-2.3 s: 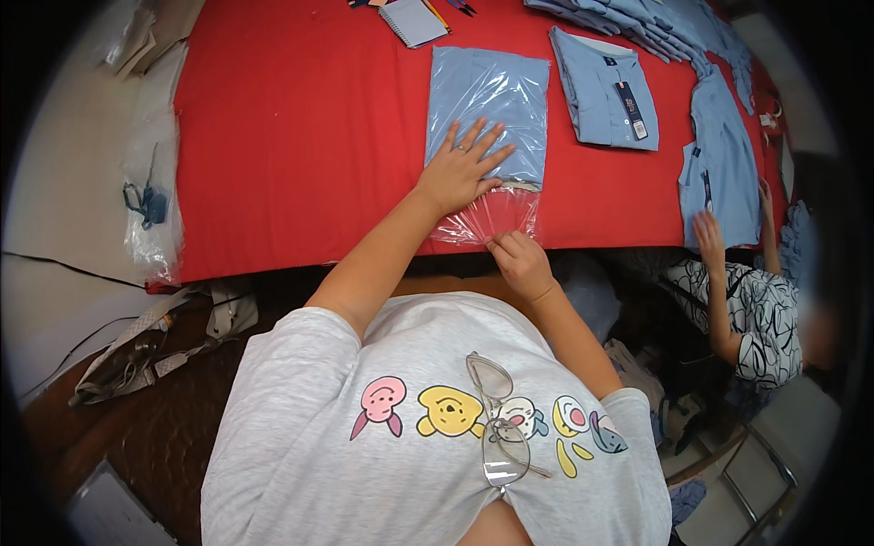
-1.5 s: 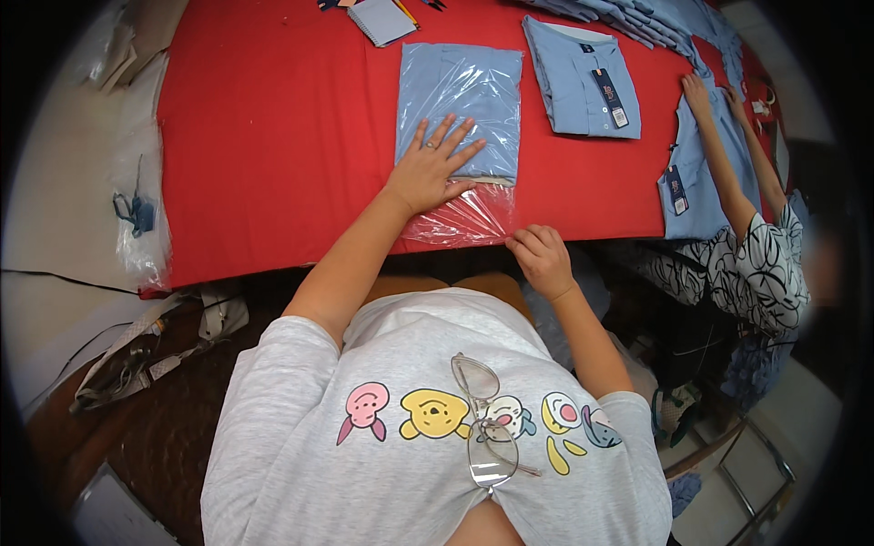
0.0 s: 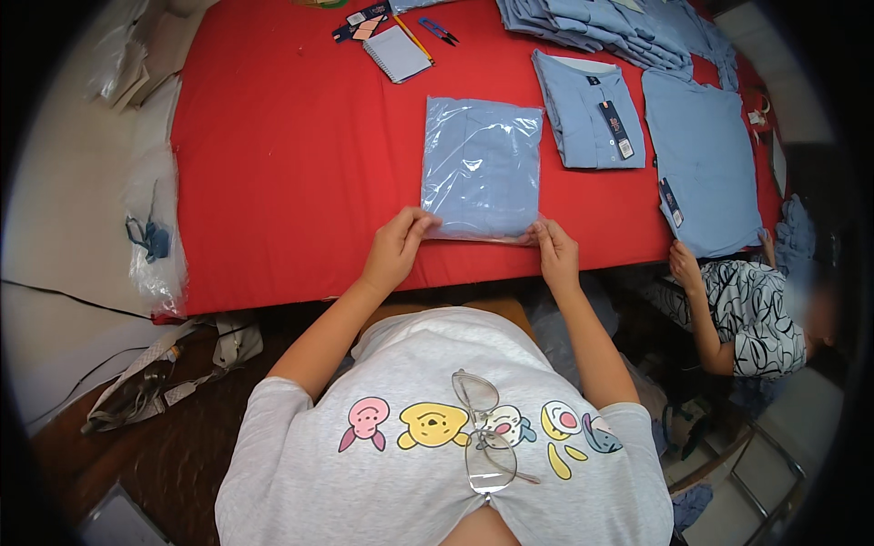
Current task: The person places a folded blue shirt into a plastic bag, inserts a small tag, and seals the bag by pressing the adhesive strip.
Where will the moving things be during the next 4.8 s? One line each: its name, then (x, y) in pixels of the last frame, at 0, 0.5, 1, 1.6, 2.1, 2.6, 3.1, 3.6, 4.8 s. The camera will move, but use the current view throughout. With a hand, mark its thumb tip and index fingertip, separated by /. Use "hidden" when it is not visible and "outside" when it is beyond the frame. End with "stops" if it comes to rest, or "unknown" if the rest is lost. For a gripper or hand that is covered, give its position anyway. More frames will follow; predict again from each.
folded blue shirt in clear plastic bag: (481, 169) (481, 169) (482, 166) (475, 169) (475, 167) (433, 157) (426, 181) (427, 61) (398, 10)
folded blue shirt with tag: (591, 113) (591, 113) (591, 113) (591, 113) (591, 113) (591, 113) (591, 113) (591, 113) (514, 161)
left hand: (427, 217)/(430, 221) (423, 193)/(421, 184) (496, 174)/(498, 135) (486, 175)/(492, 140) (458, 216)/(459, 201) (344, 186)/(391, 186) (395, 220)/(396, 206) (382, 100)/(379, 80) (466, 193)/(457, 174)
right hand: (536, 224)/(529, 228) (531, 198)/(548, 188) (497, 184)/(508, 145) (488, 186)/(504, 149) (503, 123)/(523, 113) (523, 209)/(510, 184) (495, 213)/(498, 210) (552, 207)/(549, 205) (549, 167)/(553, 175)

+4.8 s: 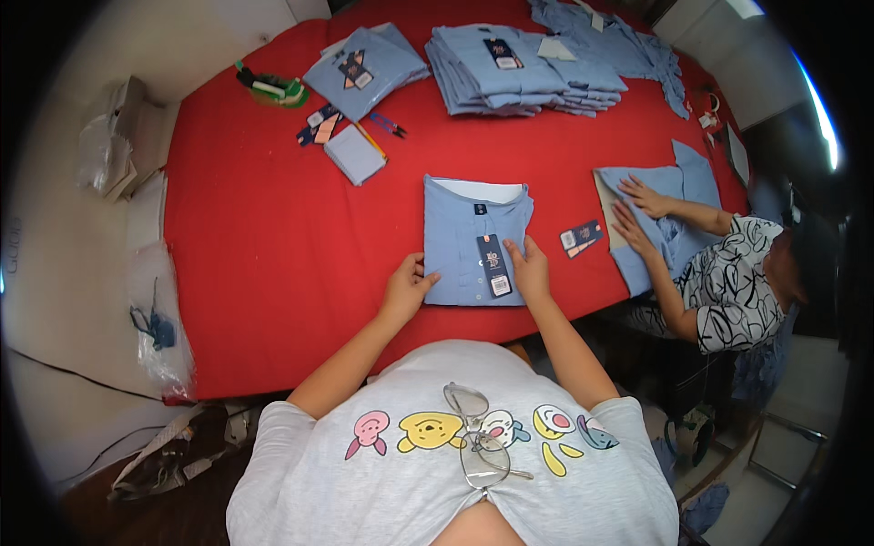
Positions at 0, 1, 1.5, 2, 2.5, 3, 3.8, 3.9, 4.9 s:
folded blue shirt with tag: (475, 243) (443, 305) (443, 300) (441, 300) (442, 294) (443, 290) stops
left hand: (437, 276)/(428, 259) (425, 296)/(418, 282) (434, 282)/(431, 275) (432, 279)/(425, 268) (451, 326)/(449, 304) (447, 328)/(447, 304) (445, 324)/(442, 292) (446, 322)/(441, 288) (449, 287)/(446, 276)
right hand: (508, 240)/(514, 245) (470, 291)/(477, 287) (459, 308)/(467, 294) (472, 291)/(473, 278) (443, 281)/(445, 273) (472, 222)/(475, 219) (448, 271)/(451, 267) (449, 270)/(451, 266) (410, 191)/(408, 174)

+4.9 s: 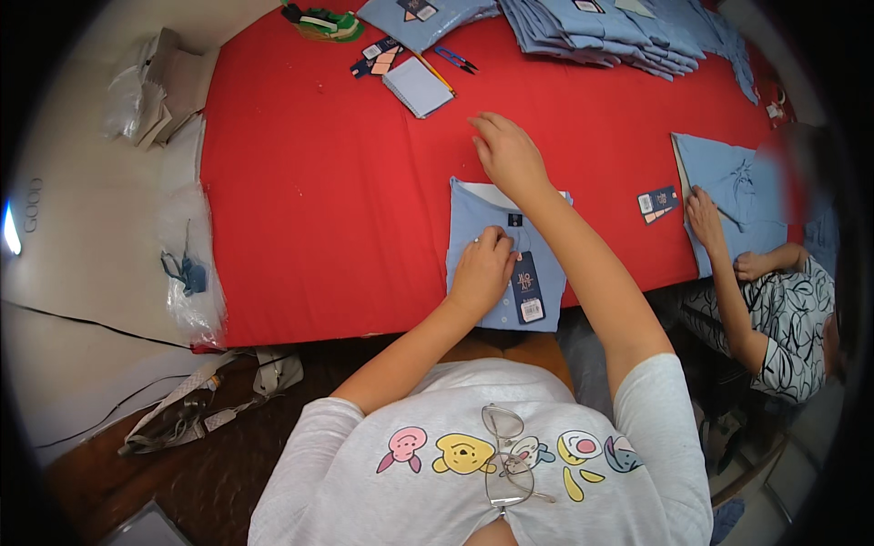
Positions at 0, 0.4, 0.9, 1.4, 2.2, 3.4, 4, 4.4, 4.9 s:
folded blue shirt with tag: (505, 257) (503, 263) (504, 275) (500, 277) (501, 279) hidden (512, 271) (503, 276) (503, 276)
blue thread snips: (455, 59) (456, 60) (577, 252) (534, 278) (534, 274) (615, 229) stops
right hand: (474, 139)/(472, 119) (459, 69)/(472, 61) (576, 233)/(571, 227) (524, 277)/(526, 272) (525, 276)/(525, 273) (531, 248)/(534, 245) (565, 124)/(557, 151) (370, 173)/(376, 183) (418, 210)/(420, 226)

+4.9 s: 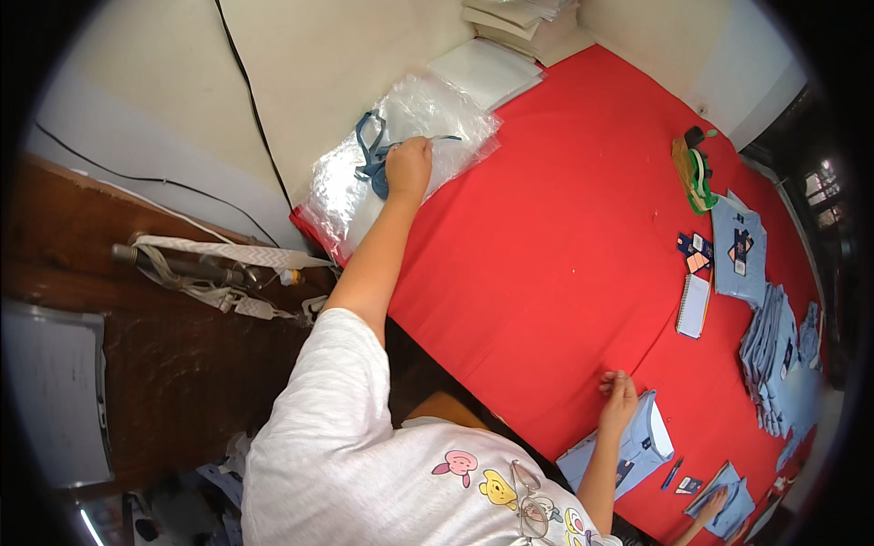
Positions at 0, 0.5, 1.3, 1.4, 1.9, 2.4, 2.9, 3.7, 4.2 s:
clear plastic bag: (410, 150) (407, 40) (537, 288) (538, 275) (555, 479) outside outside outside outside
clear plastic bag: hidden (417, 62) (583, 330) (581, 336) (591, 353) stops
left hand: (432, 146)/(425, 140) (394, 6)/(405, 2) (555, 282)/(563, 271) (549, 294)/(563, 280) (518, 517)/(531, 518) outside outside outside outside/(548, 544)
right hand: (623, 370)/(608, 375) (595, 306)/(589, 300) (626, 342)/(632, 335) (643, 343)/(655, 337) (564, 528)/(564, 514) outside outside outside outside

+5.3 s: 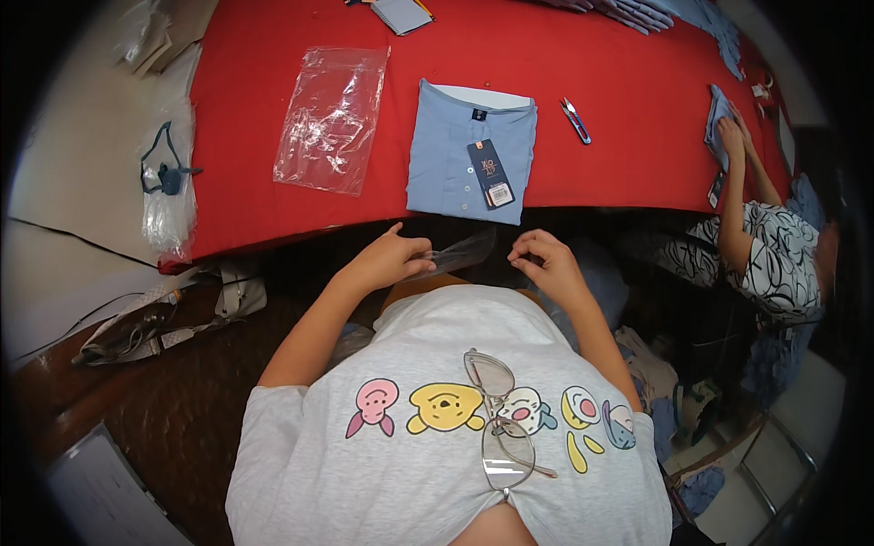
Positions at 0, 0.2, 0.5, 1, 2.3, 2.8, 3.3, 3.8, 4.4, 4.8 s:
clear plastic bag: (457, 255) (465, 259) (465, 259) (476, 263) (474, 242) (472, 221) (471, 239) (480, 231) (490, 222) (491, 228)
left hand: (432, 270)/(419, 267) (445, 266)/(433, 261) (425, 278)/(424, 279) (440, 266)/(441, 260) (419, 240)/(417, 236) (422, 193)/(417, 188) (414, 218)/(413, 212) (435, 185)/(433, 177) (440, 190)/(436, 187) (438, 190)/(436, 185)
right hand: (517, 265)/(512, 252) (496, 255)/(483, 228) (500, 260)/(502, 258) (517, 263)/(520, 259) (526, 217)/(527, 212) (531, 209)/(533, 205) (528, 234)/(528, 230) (535, 230)/(536, 226) (549, 208)/(544, 204) (552, 210)/(549, 209)

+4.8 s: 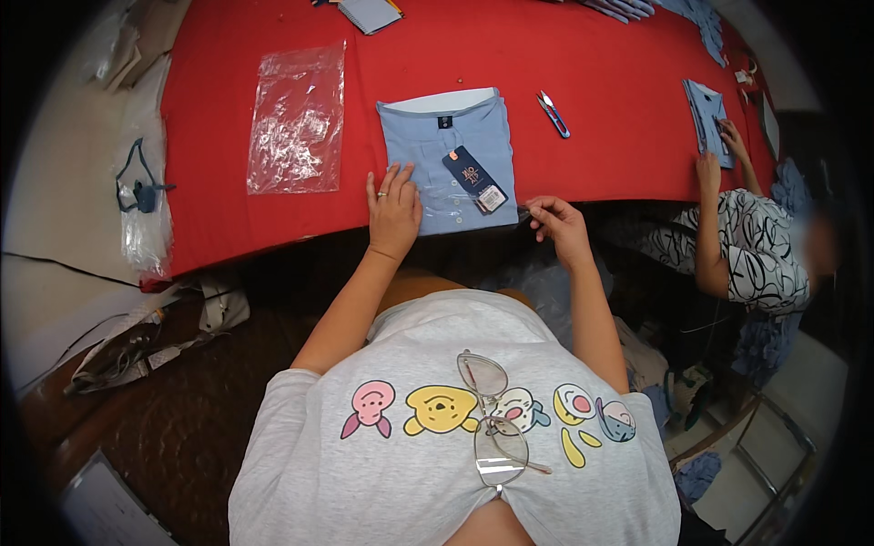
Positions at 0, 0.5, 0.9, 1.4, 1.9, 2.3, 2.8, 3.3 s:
folded blue shirt with tag: (448, 161) (447, 163) (451, 164) (455, 161) (469, 183) stops
clear plastic bag: (470, 229) (454, 223) (457, 214) (464, 208) (471, 215) (467, 218) (468, 207) (465, 180)
left hand: (414, 193)/(412, 188) (394, 180)/(388, 178) (409, 164)/(403, 159) (422, 140)/(412, 127) (480, 130)/(483, 115) (424, 187)/(410, 173) (418, 158)/(413, 154) (427, 100)/(422, 97)
right hand: (532, 208)/(529, 207) (509, 171)/(512, 171) (511, 163)/(515, 161) (516, 154)/(519, 151) (510, 147)/(517, 144) (516, 153)/(524, 147) (511, 144)/(521, 142) (521, 117)/(526, 117)

